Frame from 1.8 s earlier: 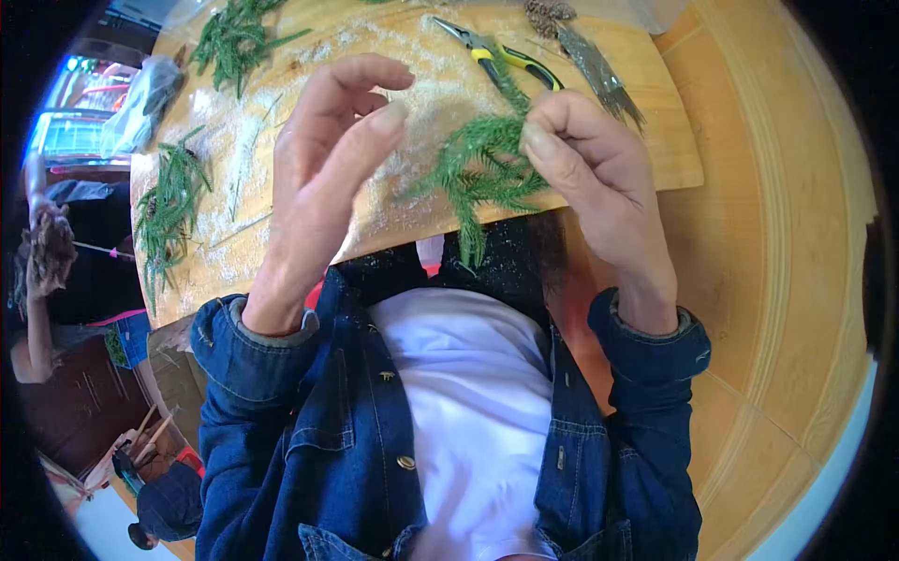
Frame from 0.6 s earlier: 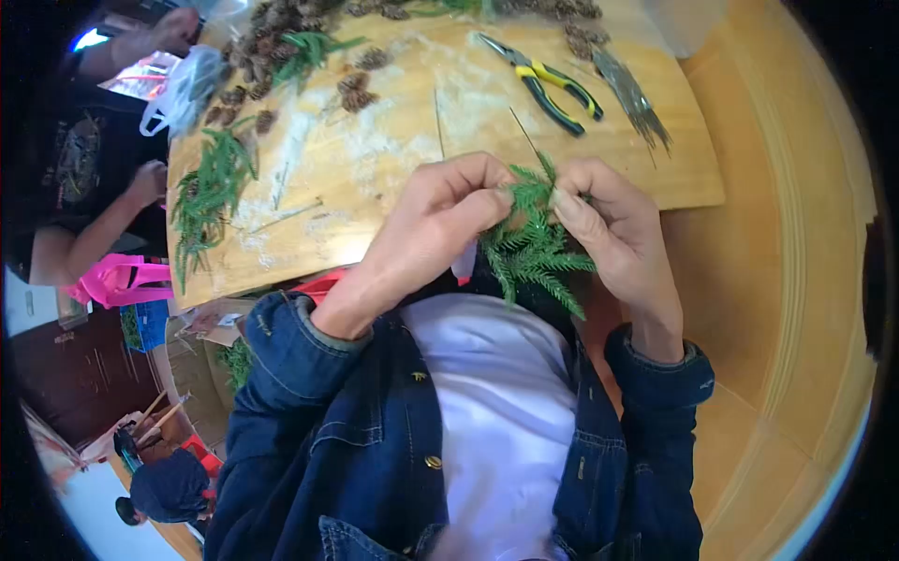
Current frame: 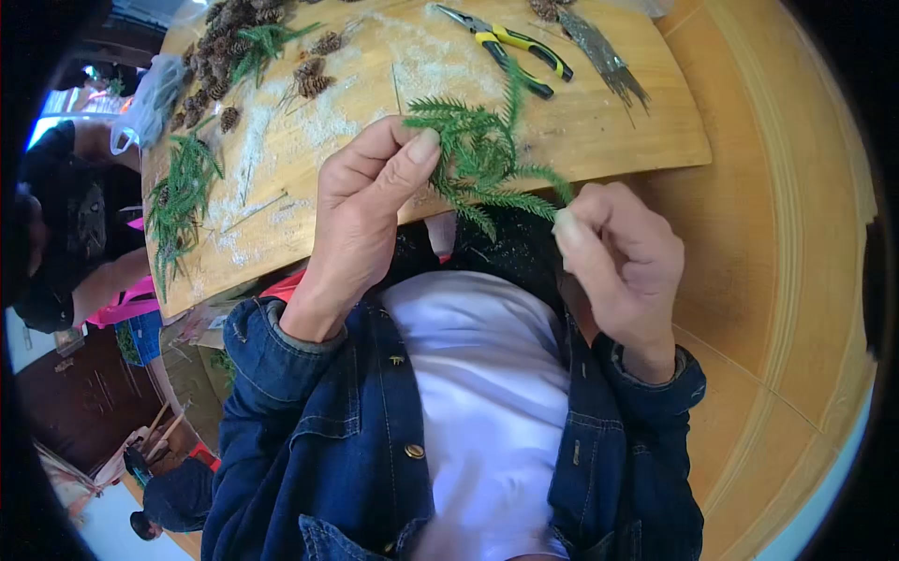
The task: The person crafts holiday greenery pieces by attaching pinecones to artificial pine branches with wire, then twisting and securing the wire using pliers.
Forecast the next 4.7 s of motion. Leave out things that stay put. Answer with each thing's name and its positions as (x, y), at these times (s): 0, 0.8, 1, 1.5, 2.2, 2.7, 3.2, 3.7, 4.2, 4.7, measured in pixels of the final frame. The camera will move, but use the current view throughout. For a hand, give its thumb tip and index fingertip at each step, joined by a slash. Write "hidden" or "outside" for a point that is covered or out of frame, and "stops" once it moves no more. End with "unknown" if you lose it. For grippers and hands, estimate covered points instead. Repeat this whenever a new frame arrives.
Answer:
green pine sprig coiled into a ring: (478, 154) (472, 138) (467, 134) (451, 130) (436, 98) (436, 98) (436, 98) (436, 98) (437, 112) (439, 127)
thin straight wire: (501, 138) (527, 193) (529, 174) (533, 137) (567, 106) (565, 85) hidden hidden hidden hidden
small pinecone with wire stem: (315, 84) (315, 84) (315, 84) (315, 84) (315, 84) (315, 84) (382, 44) (511, 85) (518, 104) (516, 135)
left hand: (425, 141)/(446, 154) (416, 144)/(431, 129) (423, 145)/(434, 132) (406, 107)/(424, 104) outside (300, 46)/(296, 39) (393, 48)/(384, 30) (387, 58)/(384, 38) (421, 82)/(417, 75) (410, 109)/(415, 99)
right hand: (568, 226)/(570, 239) (542, 221)/(550, 243) (549, 211)/(556, 230) (565, 194)/(564, 208) (583, 140)/(582, 150) (582, 110)/(584, 124) (563, 52)/(571, 27) (494, 79)/(491, 75) (519, 78)/(494, 70) (506, 131)/(492, 103)

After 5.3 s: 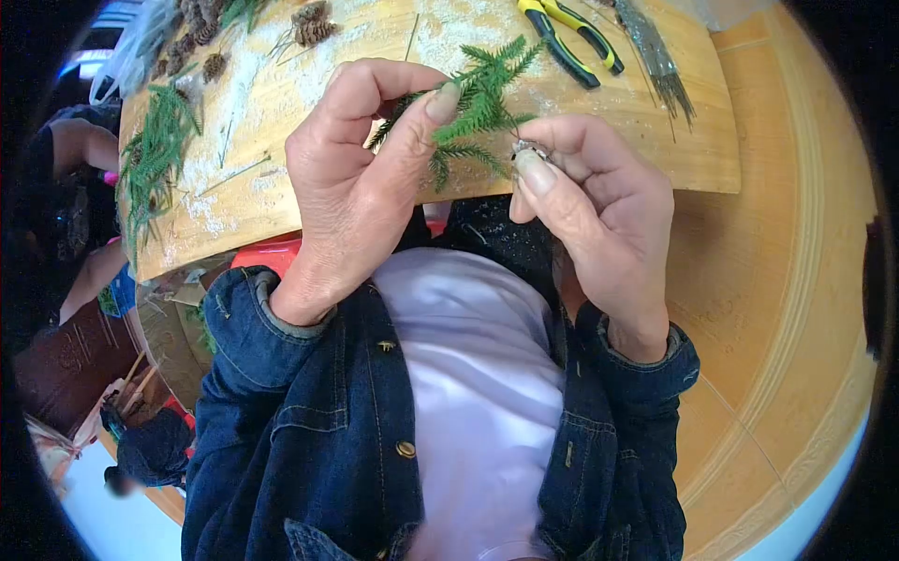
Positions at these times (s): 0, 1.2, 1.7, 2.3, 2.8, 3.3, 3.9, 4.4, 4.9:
green pine sprig coiled into a ring: (471, 109) (470, 181) (470, 190) (479, 136) (472, 130) (482, 122) (479, 118) (478, 136) (462, 157)
small pinecone with wire stem: (531, 157) (530, 184) (515, 185) (531, 196) (521, 199) (497, 170) (499, 158) (491, 166) (461, 199)
left hand: (453, 106)/(441, 87) (467, 130)/(486, 115) (462, 133)/(475, 123) (440, 143)/(407, 72) (434, 148)/(393, 71) (453, 161)/(399, 78) (444, 162)/(423, 118) (451, 167)/(462, 135) (429, 167)/(434, 160)
right hand: (524, 170)/(512, 144) (556, 165)/(504, 150) (526, 195)/(506, 148) (549, 212)/(520, 166) (527, 207)/(509, 174) (507, 187)/(485, 148) (501, 174)/(505, 87) (493, 179)/(490, 98) (496, 183)/(516, 109)

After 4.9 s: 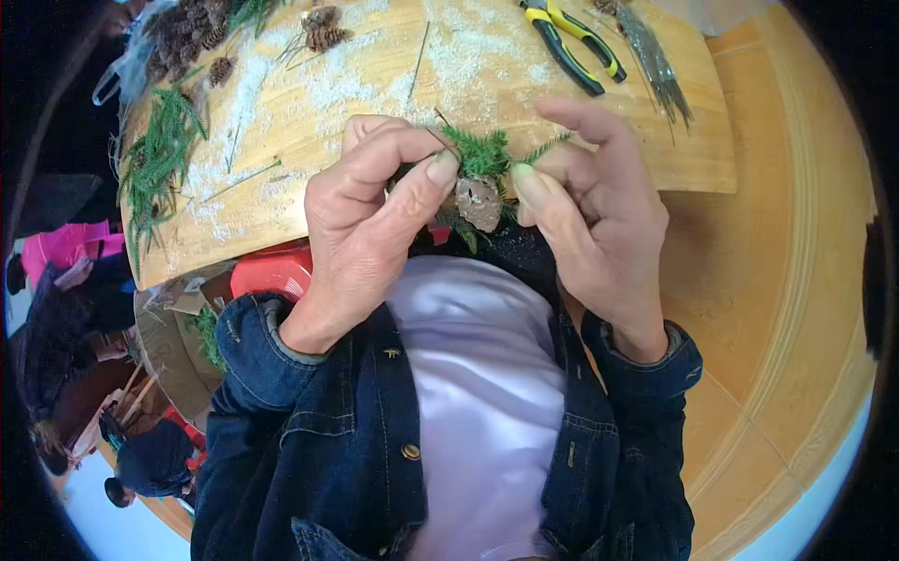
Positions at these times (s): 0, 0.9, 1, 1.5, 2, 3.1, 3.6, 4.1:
green pine sprig coiled into a ring: (478, 163) (490, 201) (490, 202) (496, 224) (487, 248) (475, 243) (488, 181) (481, 218)
small pinecone with wire stem: (478, 203) (476, 225) (479, 226) (485, 243) (465, 259) hidden hidden hidden
left hand: (452, 172)/(455, 165) (479, 202)/(471, 196) (479, 200)/(471, 194) (488, 209)/(481, 210) (494, 230)/(497, 228) (465, 243)/(463, 228) (470, 224)/(489, 192) (476, 220)/(469, 203)
right hand: (515, 187)/(532, 117) (496, 158)/(500, 162) (502, 160)/(505, 160) (509, 178)/(513, 186) (515, 200)/(527, 198) (526, 215)/(503, 180) (516, 219)/(542, 238) (540, 172)/(527, 151)

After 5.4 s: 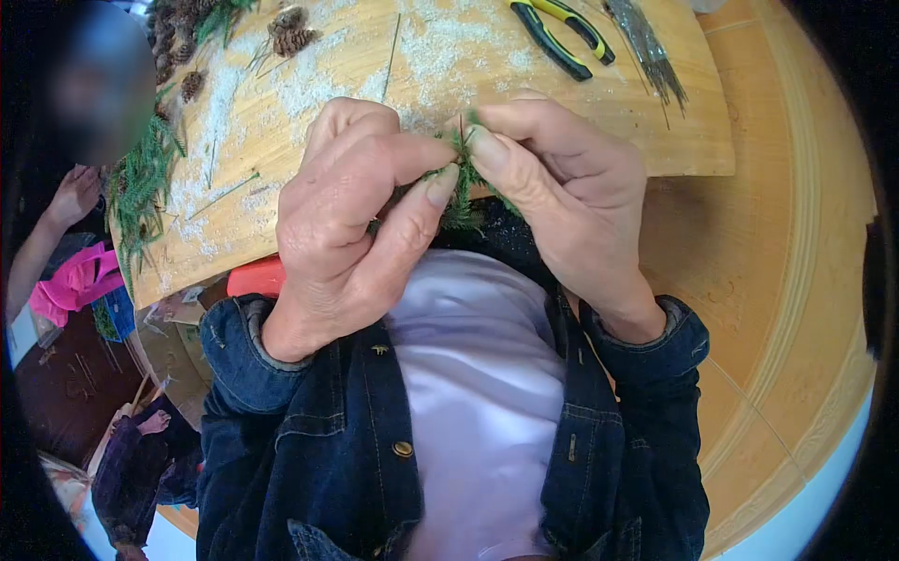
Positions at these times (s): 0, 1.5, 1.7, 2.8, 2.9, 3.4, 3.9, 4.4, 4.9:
green pine sprig coiled into a ring: (464, 189) (482, 228) (475, 244) (380, 202) (373, 200) (387, 196) (392, 202) (405, 202) (418, 208)
small pinecone with wire stem: hidden hidden hidden hidden hidden hidden (360, 208) (370, 206) (385, 212)
yellow and black needle-nose pliers: (539, 10) (539, 10) (539, 10) (552, 11) (562, 14) (556, 183) (559, 187) (560, 174) (561, 176)
left hand: (438, 184)/(441, 160) (471, 224)/(478, 216) (473, 220)/(484, 207) (383, 157)/(393, 151) (372, 155)/(382, 149) (374, 135)/(390, 127) (380, 142)/(398, 129) (400, 139)/(416, 139) (415, 151)/(426, 157)
right hand: (472, 147)/(474, 139) (531, 219)/(554, 201) (530, 218)/(552, 202) (596, 50)/(588, 20) (600, 65)/(587, 34) (556, 278)/(559, 226) (568, 285)/(564, 237) (578, 227)/(561, 204) (581, 229)/(583, 216)

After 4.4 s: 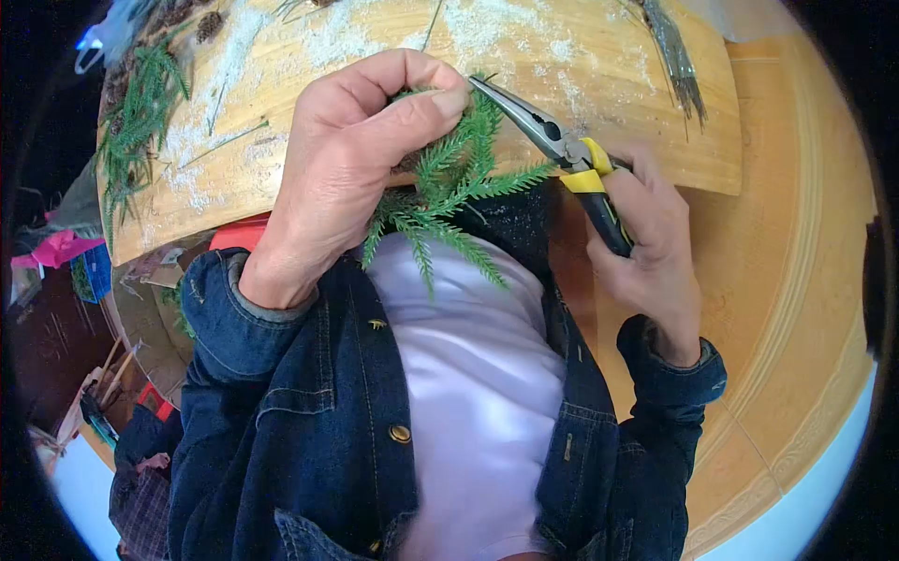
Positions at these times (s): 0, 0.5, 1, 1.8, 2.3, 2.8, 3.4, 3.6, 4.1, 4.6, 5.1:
green pine sprig coiled into a ring: (447, 161) (453, 172) (439, 162) (428, 156) (449, 145) (450, 141) (452, 156) (473, 174) (481, 183) (482, 183) (477, 126)
small pinecone with wire stem: (407, 160) (417, 172) (402, 160) hidden hidden hidden hidden hidden hidden hidden (435, 152)
yellow and black needle-nose pliers: (584, 165) (586, 170) (573, 167) (590, 197) (586, 188) (596, 192) (618, 195) (630, 205) (628, 219) (618, 216) (611, 205)
left hand: (456, 93)/(468, 99) (461, 112)/(468, 122) (436, 92)/(452, 95) (433, 102)/(445, 90) (466, 126)/(475, 80) (463, 117)/(470, 78) (450, 115)/(472, 95) (465, 134)/(504, 98) (483, 145)/(514, 111) (488, 153)/(512, 111) (506, 120)/(454, 5)
right hand: (602, 219)/(590, 193) (602, 222)/(610, 208) (613, 229)/(606, 199) (616, 271)/(606, 234) (614, 268)/(604, 237) (619, 272)/(611, 234) (623, 274)/(611, 222) (638, 312)/(614, 243) (632, 310)/(614, 251) (619, 287)/(611, 245) (616, 310)/(591, 234)

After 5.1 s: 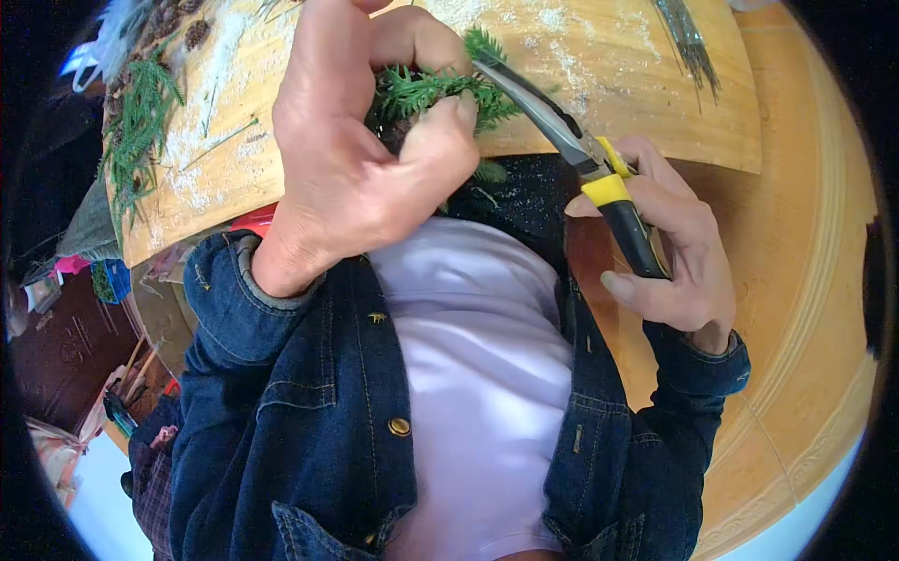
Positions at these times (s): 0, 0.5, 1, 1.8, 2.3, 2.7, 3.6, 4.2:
green pine sprig coiled into a ring: (442, 101) (425, 82) (430, 88) (135, 117) (129, 106) stops
small pinecone with wire stem: (398, 133) (401, 114) hidden hidden hidden hidden hidden hidden
yellow and black needle-nose pliers: (605, 180) (590, 166) (581, 159) (623, 1) outside (594, 39) stops
left hand: (467, 89)/outside (481, 80)/outside (415, 91)/outside (126, 141)/(110, 116) (123, 94)/(115, 63) unknown
right hand: (621, 300)/(591, 215) (605, 248)/(579, 202) (585, 260)/(575, 200) (632, 65)/(646, 54) (583, 19)/outside (521, 52)/(521, 9) outside outside

